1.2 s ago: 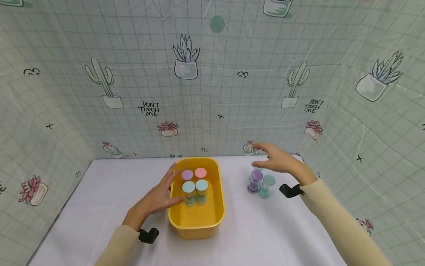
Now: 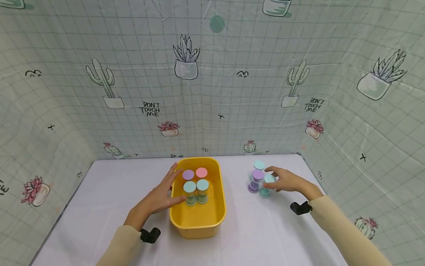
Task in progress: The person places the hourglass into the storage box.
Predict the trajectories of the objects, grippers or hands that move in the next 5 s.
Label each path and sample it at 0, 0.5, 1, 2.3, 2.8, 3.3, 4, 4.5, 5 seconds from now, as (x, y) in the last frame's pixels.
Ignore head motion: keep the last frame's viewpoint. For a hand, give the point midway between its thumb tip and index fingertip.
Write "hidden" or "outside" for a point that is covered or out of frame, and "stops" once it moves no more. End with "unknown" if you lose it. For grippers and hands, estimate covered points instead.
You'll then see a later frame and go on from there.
teal hourglass: (267, 186) (267, 186) (268, 186) (276, 162) (250, 157) (212, 177) (194, 200) (190, 204) (187, 207)
right hand: (264, 178) (263, 180) (264, 181) (273, 157) (246, 153) (207, 173) (191, 199) (189, 204) (187, 203)

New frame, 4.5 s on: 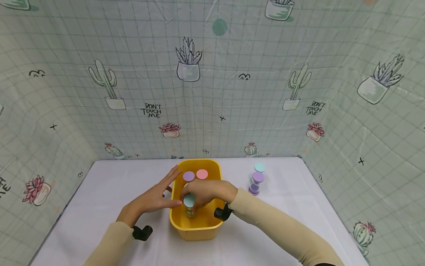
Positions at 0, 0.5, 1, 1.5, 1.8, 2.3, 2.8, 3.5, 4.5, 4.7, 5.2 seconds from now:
teal hourglass: (258, 170) (258, 170) (258, 170) (258, 170) (258, 170) (258, 171) (260, 171) (264, 152) (204, 194) (203, 199) (202, 205)
right hand: (189, 205) (187, 205) (194, 196) (246, 160) (259, 162) (259, 169) (260, 169) (262, 147) (203, 192) (202, 198) (201, 204)

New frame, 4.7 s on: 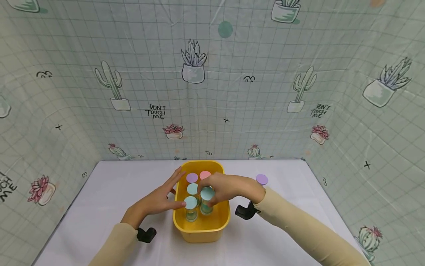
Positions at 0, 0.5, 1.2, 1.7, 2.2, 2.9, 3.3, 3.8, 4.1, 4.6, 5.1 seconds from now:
teal hourglass: (207, 200) (206, 207) stops
purple hourglass: (261, 183) (261, 183) (261, 183) (261, 183) (261, 183) (261, 183) (260, 186) (260, 187) (260, 187) (251, 175) (231, 175)
right hand: (206, 199) (205, 206) (205, 209) (205, 208) (213, 186) (259, 176) (257, 179) (257, 181) (257, 181) (248, 171) (226, 171)

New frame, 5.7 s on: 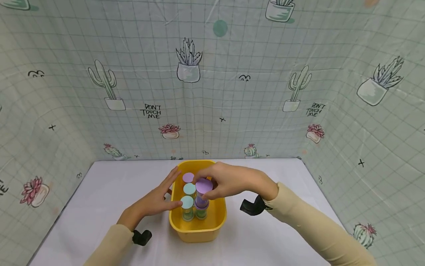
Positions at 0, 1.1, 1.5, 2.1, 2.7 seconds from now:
purple hourglass: (203, 194) (197, 217) stops
right hand: (201, 192) (196, 219) (197, 222) (196, 221) (197, 214)

